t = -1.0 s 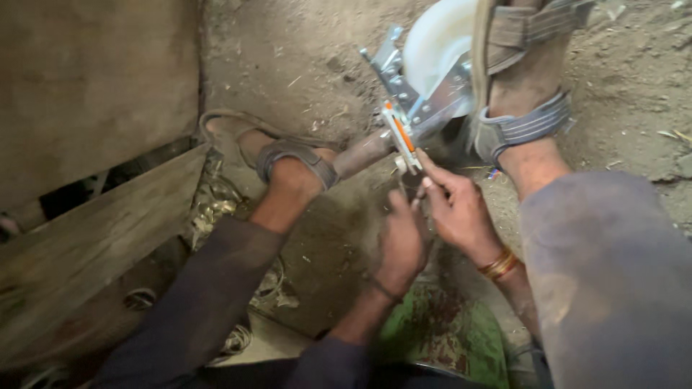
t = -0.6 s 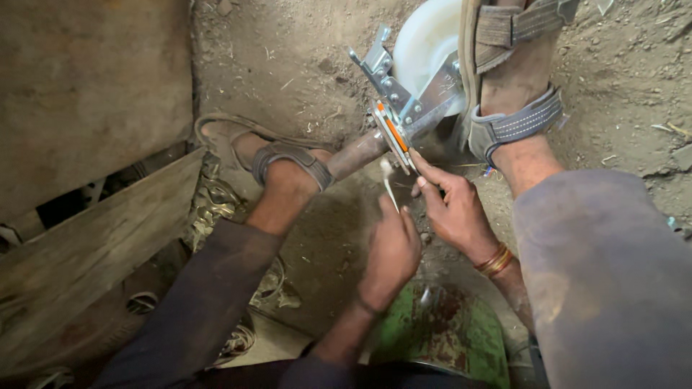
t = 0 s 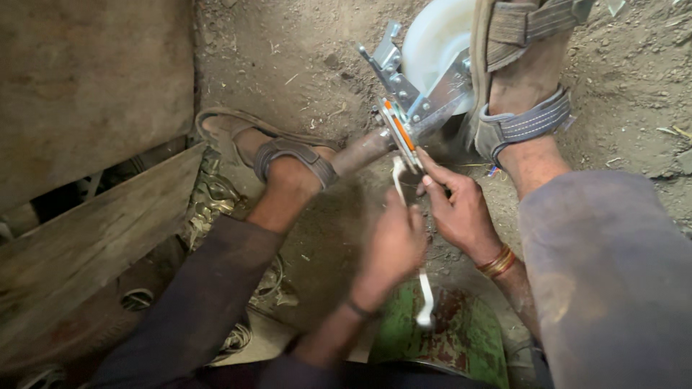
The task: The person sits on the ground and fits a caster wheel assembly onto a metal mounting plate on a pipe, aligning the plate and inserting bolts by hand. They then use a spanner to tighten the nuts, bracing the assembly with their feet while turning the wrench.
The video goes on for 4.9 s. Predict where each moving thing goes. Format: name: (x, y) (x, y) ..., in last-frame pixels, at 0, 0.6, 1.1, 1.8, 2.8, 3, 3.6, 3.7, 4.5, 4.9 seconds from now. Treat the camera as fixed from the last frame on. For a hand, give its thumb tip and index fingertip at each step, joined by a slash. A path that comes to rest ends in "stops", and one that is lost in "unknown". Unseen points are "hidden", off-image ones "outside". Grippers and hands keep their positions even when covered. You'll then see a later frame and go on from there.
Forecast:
long offset ring spanner: (414, 243) (419, 241) (407, 242) (384, 237) (401, 239) (394, 211) (388, 189) (383, 194) (401, 235) (404, 235)
small steel spanner: (423, 186) (428, 187) (430, 185) (416, 177) (411, 172) (410, 170) (411, 175) (411, 175) (410, 172) (418, 185)
white caster wheel assembly on pipe: (427, 100) (427, 100) (424, 103) (413, 101) (419, 99) stops
left hand: (414, 203)/(406, 191) (435, 237)/(426, 210) (425, 247)/(411, 213) (397, 241)/(383, 204) (418, 252)/(409, 249) (409, 226)/(395, 215) (374, 173)/(397, 179) (367, 174)/(390, 186) (387, 173)/(391, 193) (426, 257)/(409, 251)
right hand: (420, 174)/(413, 139) (422, 180)/(417, 184) (424, 178)/(424, 206) (406, 162)/(413, 193) (404, 155)/(409, 191) (405, 157)/(405, 191) (405, 157)/(397, 186) (401, 153)/(400, 187) (400, 153)/(388, 183) (404, 150)/(414, 190)

